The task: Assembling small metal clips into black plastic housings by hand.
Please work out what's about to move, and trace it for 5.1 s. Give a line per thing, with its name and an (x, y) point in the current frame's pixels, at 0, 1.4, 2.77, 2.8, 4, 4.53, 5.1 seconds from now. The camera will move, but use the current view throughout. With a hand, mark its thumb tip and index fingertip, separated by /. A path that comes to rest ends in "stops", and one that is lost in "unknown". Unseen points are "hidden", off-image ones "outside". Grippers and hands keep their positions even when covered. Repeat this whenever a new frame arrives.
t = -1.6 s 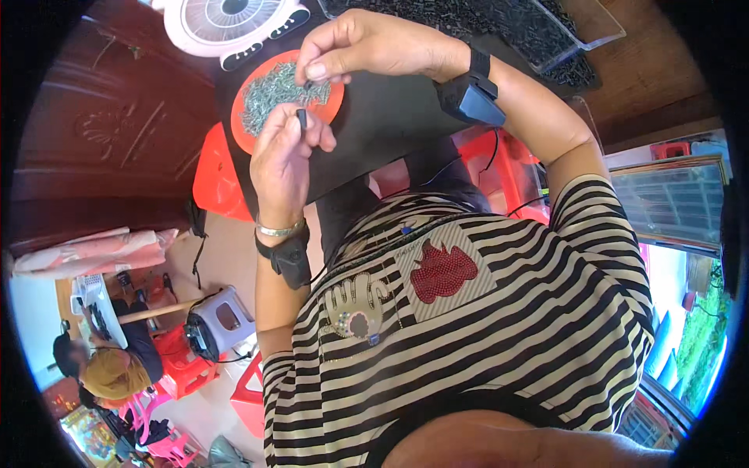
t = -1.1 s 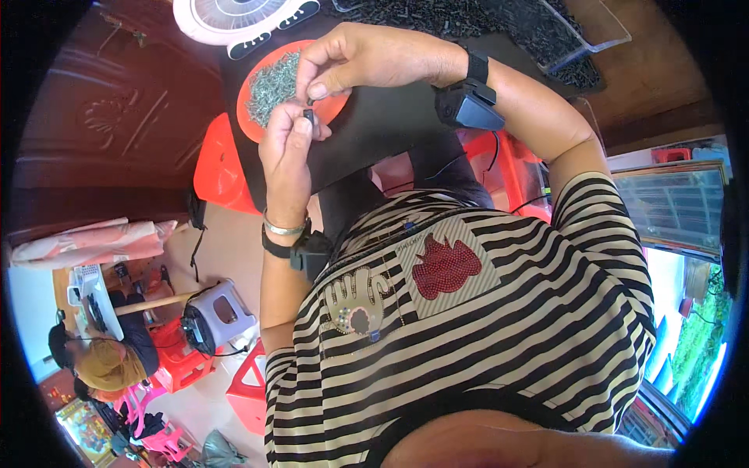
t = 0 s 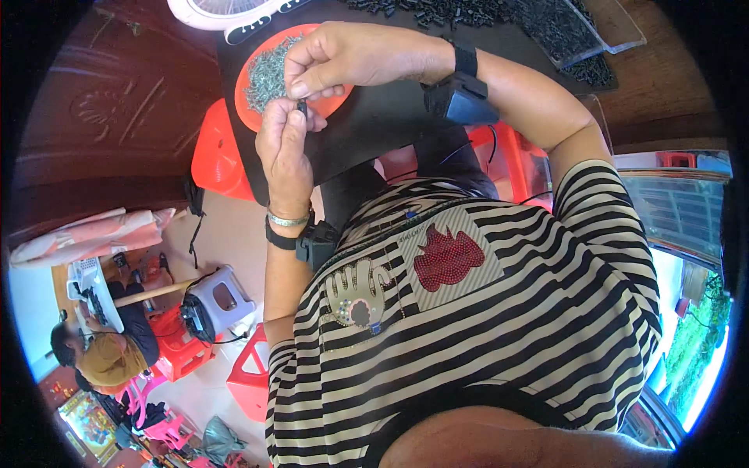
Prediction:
black plastic housing: (302, 109) (308, 91) hidden hidden hidden hidden hidden
left hand: (296, 110)/(309, 110) (300, 93)/(310, 95) (267, 127)/(283, 125) (268, 128)/(283, 125) (291, 116)/(309, 113) (291, 118)/(307, 115) (313, 104)/(337, 105)
right hand: (292, 98)/(305, 101) (320, 102)/(306, 83) (392, 14)/(384, 11) (393, 13)/(384, 11) outside (390, 1)/outside (337, 96)/(332, 97)

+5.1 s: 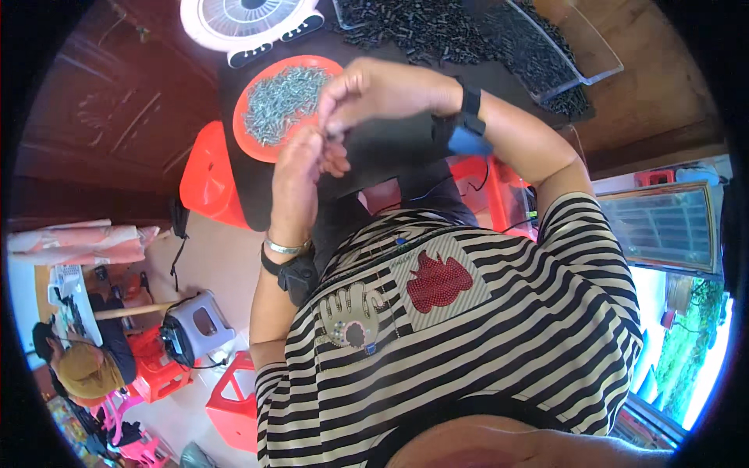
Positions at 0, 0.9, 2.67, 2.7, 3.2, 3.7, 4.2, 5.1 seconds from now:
black plastic housing: (324, 132) (272, 174) (295, 146) (294, 145) (294, 149) (285, 156) (285, 161) (306, 145)
left hand: (309, 133)/(332, 135) (264, 177)/(276, 176) (291, 147)/(301, 148) (291, 147)/(301, 149) (286, 151)/(294, 146) (278, 160)/(287, 159) (278, 162)/(289, 161) (295, 143)/(316, 140)
right hand: (333, 126)/(327, 128) (301, 118)/(302, 114) (295, 133)/(291, 138) (295, 133)/(292, 139) (304, 156)/(298, 138) (382, 34)/(377, 32) (373, 27)/(372, 26) (298, 133)/(308, 134)

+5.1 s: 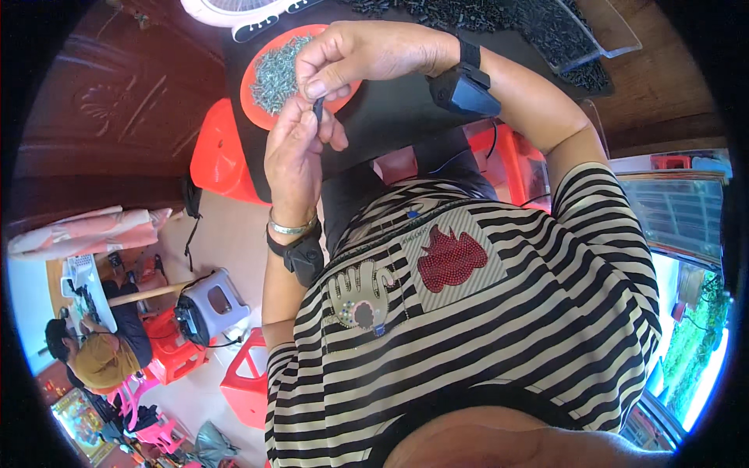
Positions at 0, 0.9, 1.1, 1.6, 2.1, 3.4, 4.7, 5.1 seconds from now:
black plastic housing: (317, 111) (307, 98) (315, 99) hidden hidden hidden hidden hidden
black plastic housing: hidden hidden hidden hidden hidden hidden (321, 81) (280, 123)
left hand: (305, 109)/(327, 106) (299, 101)/(315, 93) (304, 101)/(315, 96) (277, 104)/(296, 87) (189, 301)/(171, 260) (125, 279)/(108, 232) (307, 80)/(326, 62) (266, 127)/(283, 120)
right hand: (308, 98)/(319, 100) (319, 116)/(299, 90) (321, 114)/(304, 93) outside outside (422, 2)/outside (334, 92)/(315, 72) (388, 122)/(365, 2)

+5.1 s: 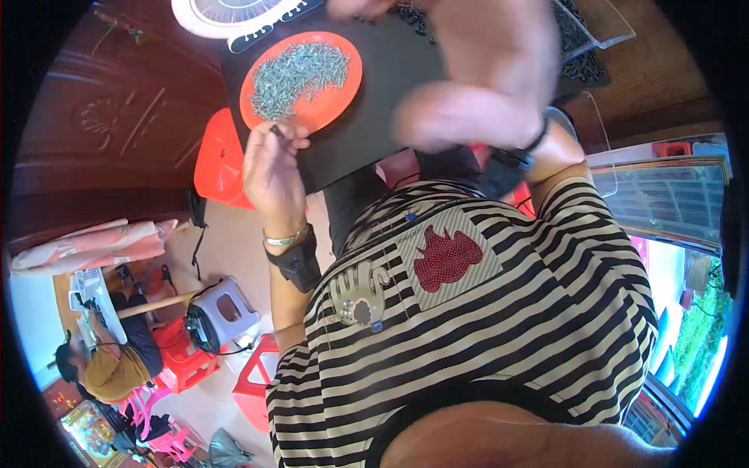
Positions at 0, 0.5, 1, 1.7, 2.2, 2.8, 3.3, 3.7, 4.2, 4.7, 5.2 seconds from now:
black plastic housing: (277, 132) (249, 178) (242, 189) (278, 156) (273, 159) (269, 160) (285, 133) (296, 113) (302, 113) (290, 118) (289, 126)
small metal clip: hidden hidden hidden hidden hidden hidden (284, 75) (290, 102) hidden hidden hidden
left hand: (264, 137)/(280, 130) (241, 176)/(257, 176) (230, 193)/(248, 183) (266, 157)/(284, 158) (261, 161)/(281, 159) (260, 163)/(273, 160) (274, 135)/(290, 130) (286, 113)/(304, 111) (292, 114)/(308, 113) (279, 119)/(298, 112) (279, 126)/(296, 127)

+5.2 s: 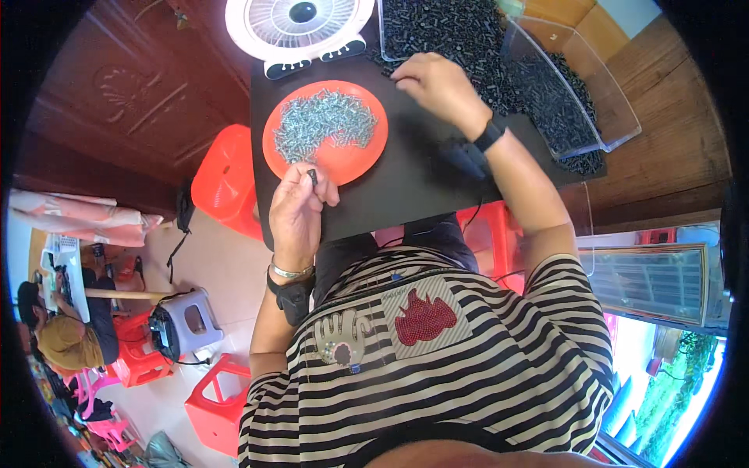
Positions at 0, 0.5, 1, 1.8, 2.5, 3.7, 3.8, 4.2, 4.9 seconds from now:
black plastic housing: (312, 177) (317, 185) (317, 192) (333, 182) (347, 173) (340, 161) (339, 162) (369, 145) hidden
small black plastic insert: hidden hidden hidden (379, 101) (350, 163) hidden hidden hidden hidden
left hand: (305, 175)/(318, 179) (307, 183)/(320, 189) (308, 191)/(321, 193) (322, 179)/(336, 187) (336, 167)/(355, 174) (331, 158)/(344, 157) (330, 159)/(343, 155) (342, 154)/(358, 151) (296, 167)/(312, 169)
right hand: (400, 85)/(397, 78) (410, 81)/(407, 77) (413, 69)/(409, 66) (385, 97)/(378, 98) (357, 160)/(348, 158) (346, 173)/(337, 147) (342, 174)/(337, 147) (380, 148)/(383, 129) (407, 66)/(401, 62)

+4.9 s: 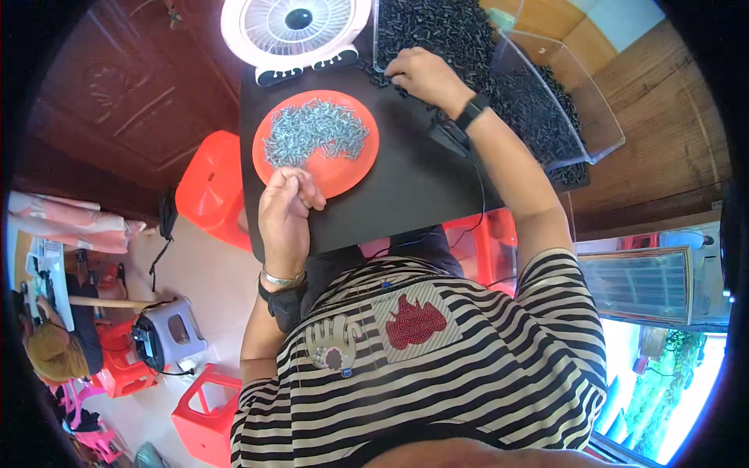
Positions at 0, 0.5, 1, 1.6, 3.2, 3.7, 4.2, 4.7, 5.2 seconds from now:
black plastic housing: hidden hidden (364, 109) (324, 170) (275, 186) (292, 168) (293, 181) (263, 183) (278, 187)
left hand: (288, 177)/(304, 180) (290, 180)/(305, 183) (302, 171)/(319, 176) (305, 174)/(320, 176) (271, 193)/(274, 190) (284, 171)/(299, 164) (284, 180)/(302, 169) (255, 184)/(269, 184) (269, 187)/(283, 188)
right hand: (399, 78)/(393, 73) (395, 83)/(396, 77) (371, 115)/(367, 106) (335, 177)/(314, 165) (314, 166)/(309, 161) (304, 175)/(295, 166) (301, 190)/(289, 175) (316, 150)/(314, 145) (309, 152)/(302, 147)

